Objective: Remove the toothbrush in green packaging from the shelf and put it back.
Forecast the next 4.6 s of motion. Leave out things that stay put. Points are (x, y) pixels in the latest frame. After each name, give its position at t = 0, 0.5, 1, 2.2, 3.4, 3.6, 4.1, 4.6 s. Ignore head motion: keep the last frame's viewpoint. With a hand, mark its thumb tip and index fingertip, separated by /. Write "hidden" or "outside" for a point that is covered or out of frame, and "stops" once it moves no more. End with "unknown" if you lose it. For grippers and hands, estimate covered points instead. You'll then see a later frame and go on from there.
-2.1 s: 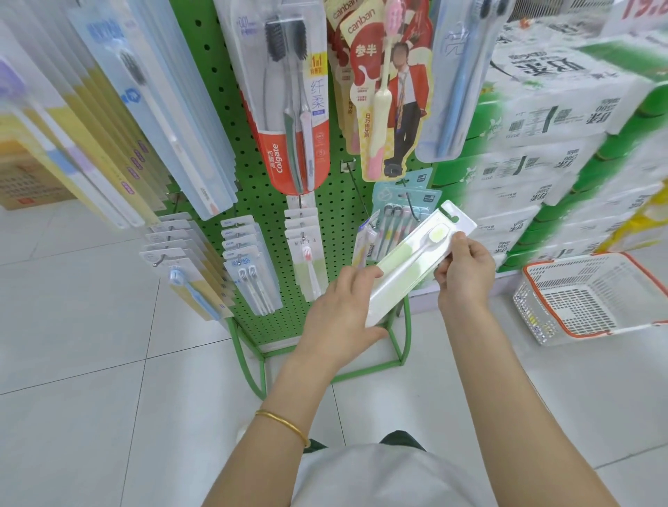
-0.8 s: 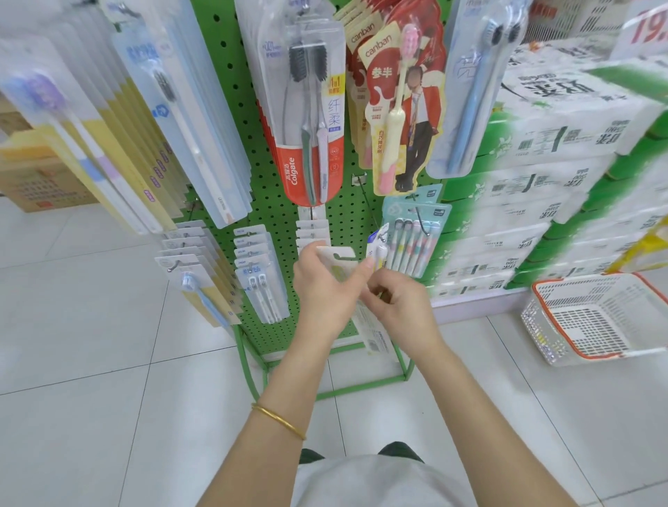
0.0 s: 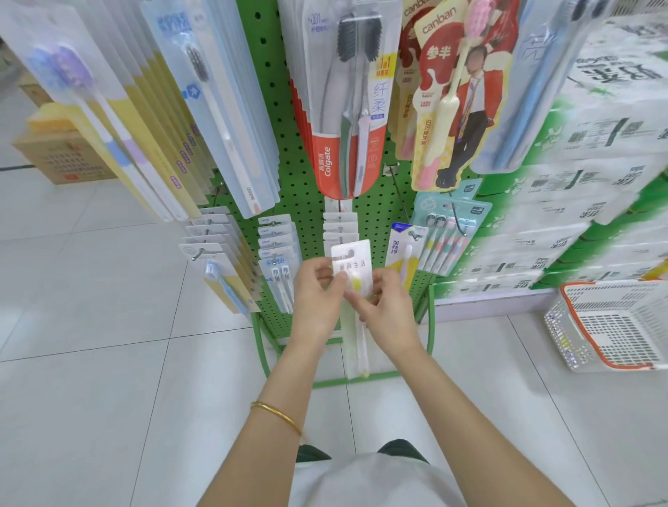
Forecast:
yellow-bristled toothbrush in green packaging: (356, 308) (343, 286) (341, 273) (347, 271) stops
pink-bristled toothbrush in green packaging: hidden hidden hidden hidden (378, 260) (388, 271) (395, 319) (422, 299)
left hand: (340, 272)/(332, 259) (324, 266)/(314, 242) (330, 263)/(321, 236) (332, 259)/(330, 229) (349, 270)/(348, 242) (360, 265)/(356, 246) (399, 258)/(399, 271) (427, 300)/(424, 284)
right hand: (341, 290)/(365, 281) (334, 271)/(357, 269) (336, 268)/(353, 264) (356, 183)/(349, 187) (403, 211)/(397, 200) (415, 224)/(410, 215) (422, 244)/(417, 236) (457, 251)/(452, 257)

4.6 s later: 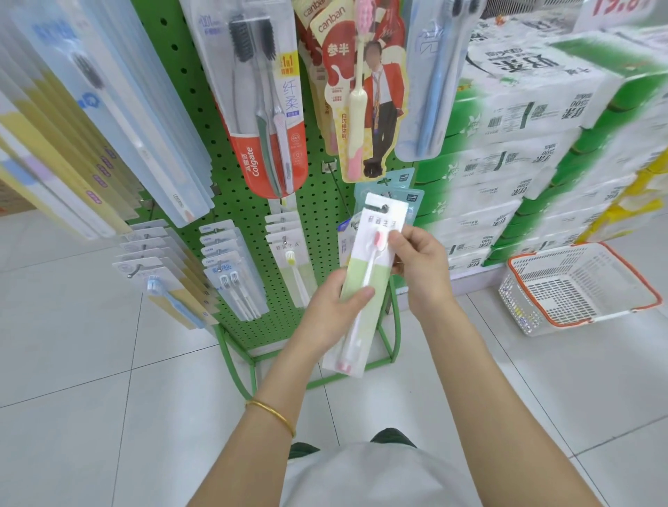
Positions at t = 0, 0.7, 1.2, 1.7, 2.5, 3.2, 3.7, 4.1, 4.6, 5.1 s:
pink-bristled toothbrush in green packaging: (365, 284) (393, 260) (375, 273) (340, 309) (313, 314) (294, 280) (293, 271) stops
left hand: (369, 284)/(366, 270) (368, 325)/(361, 263) (363, 310)/(368, 307) (325, 237)/(328, 236) (283, 256)/(293, 237) (271, 265)/(264, 240) (287, 260)/(283, 235) (289, 260)/(287, 233) (280, 263)/(285, 235) (278, 257)/(282, 230)
right hand: (391, 235)/(386, 241) (428, 228)/(424, 234) (396, 237)/(397, 247) (343, 272)/(354, 276) (293, 303)/(307, 290) (284, 267)/(306, 267) (293, 271)/(311, 260) (333, 214)/(320, 189) (284, 173)/(280, 177) (289, 179)/(289, 184)

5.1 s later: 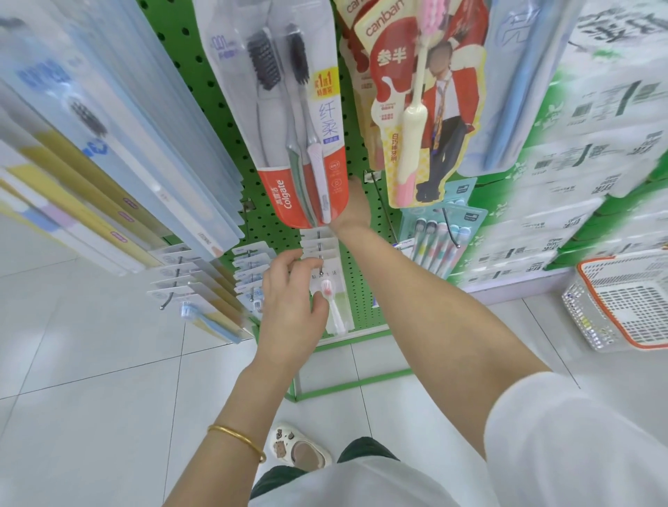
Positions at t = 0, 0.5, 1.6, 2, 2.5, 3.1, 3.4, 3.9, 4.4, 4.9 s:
yellow-bristled toothbrush in green packaging: hidden hidden (388, 352) (397, 332) (466, 306) (448, 311) (438, 315) (379, 365) (354, 387) (339, 333)
left hand: (313, 289)/(318, 258) (322, 298)/(326, 265) (381, 279)/(375, 269) (404, 298)/(399, 276) (435, 363)/(426, 319) (412, 368)/(427, 336) (411, 366)/(412, 354) (359, 290)/(359, 288) (334, 298)/(343, 281) (300, 303)/(301, 289)
right hand: (327, 193)/(327, 199) (360, 217)/(354, 205) (421, 271)/(415, 285) (420, 292)/(426, 317) (500, 274)/(500, 304) (484, 290)/(461, 296) (437, 308)/(441, 324) (388, 353)/(404, 359) (351, 391)/(342, 359) (317, 330)/(355, 321)

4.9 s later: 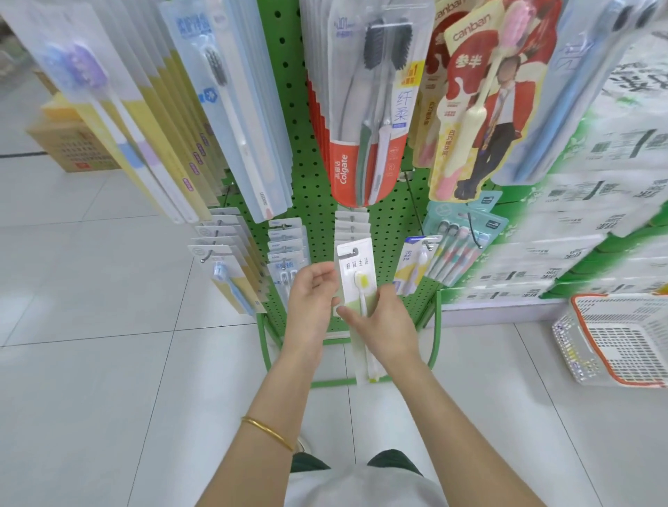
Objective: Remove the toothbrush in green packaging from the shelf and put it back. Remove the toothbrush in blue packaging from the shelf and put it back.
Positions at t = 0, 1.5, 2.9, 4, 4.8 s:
yellow-bristled toothbrush in green packaging: (362, 309) (351, 265) stops
twin toothbrush pack in blue packaging: (284, 284) (284, 284) (294, 329) (401, 327) (466, 294)
left hand: (333, 275)/(336, 263) (309, 296)/(314, 285) (259, 310)/(264, 301) (413, 312)/(406, 283) (410, 361)/(421, 284)
right hand: (339, 305)/(375, 303) (334, 311)/(350, 302) (310, 275)/(309, 287) (420, 299)/(426, 325) (494, 285)/(489, 315)

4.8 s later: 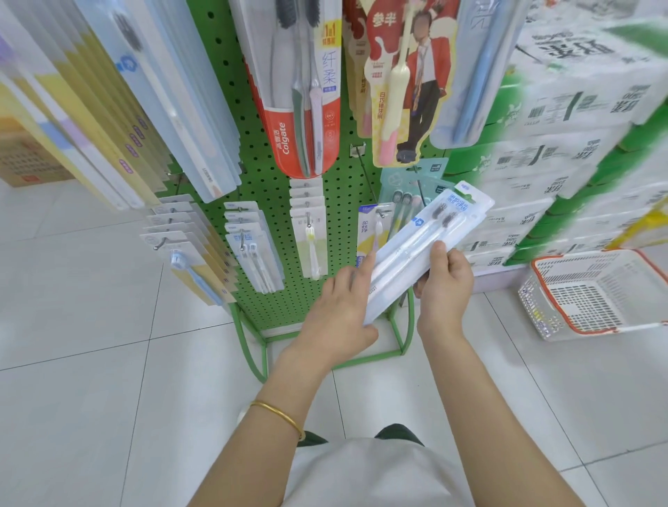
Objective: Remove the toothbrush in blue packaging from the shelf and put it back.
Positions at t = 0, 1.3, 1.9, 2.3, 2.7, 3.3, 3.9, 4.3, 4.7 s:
twin toothbrush pack in blue packaging: (417, 253) (335, 300) (291, 315) (268, 289) (266, 291) (254, 267) stops
twin toothbrush pack in blue packaging: hidden hidden hidden hidden hidden hidden (252, 239) (268, 258) (298, 284)
left hand: (371, 322)/(374, 247) (315, 231)/(318, 238) (270, 245)/(281, 248) (230, 240)/(238, 247) (235, 265)/(232, 251) (236, 256)/(243, 246) (238, 262)/(225, 239) (237, 268)/(222, 236) (253, 262)/(247, 235)
right hand: (440, 240)/(437, 268) (348, 288)/(349, 289) (281, 309)/(277, 303) (246, 297)/(278, 278) (245, 300)/(280, 285) (265, 228)/(254, 211) (269, 227)/(260, 231) (290, 235)/(277, 236) (318, 242)/(310, 252)

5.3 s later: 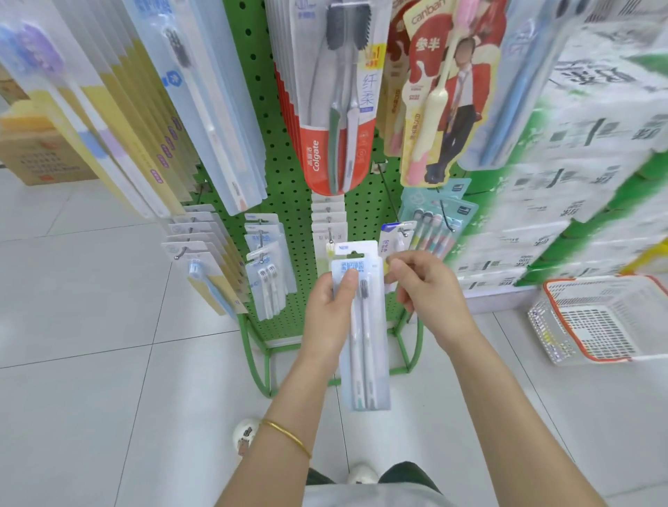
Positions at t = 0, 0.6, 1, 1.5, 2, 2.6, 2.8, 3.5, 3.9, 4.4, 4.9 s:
twin toothbrush pack in blue packaging: (361, 326) (389, 321) (447, 296) (451, 287) (426, 292) (373, 325) (356, 335) (295, 324) (283, 309) (279, 305) (271, 291)
left hand: (354, 269)/(359, 280) (395, 283)/(386, 277) (430, 350)/(411, 292) (401, 349)/(407, 286) (395, 350)/(408, 329) (360, 272)/(357, 274) (331, 263)/(332, 267) (262, 267)/(271, 266) (273, 281)/(264, 277) (266, 284)/(258, 269) (262, 276)/(256, 255)
right hand: (394, 260)/(387, 266) (410, 290)/(415, 306) (475, 281)/(479, 300) (475, 280)/(477, 297) (446, 288)/(445, 279) (394, 307)/(385, 301) (375, 318)/(367, 312) (283, 338)/(291, 311) (268, 322)/(301, 299) (283, 317)/(305, 291) (288, 312)/(306, 285)

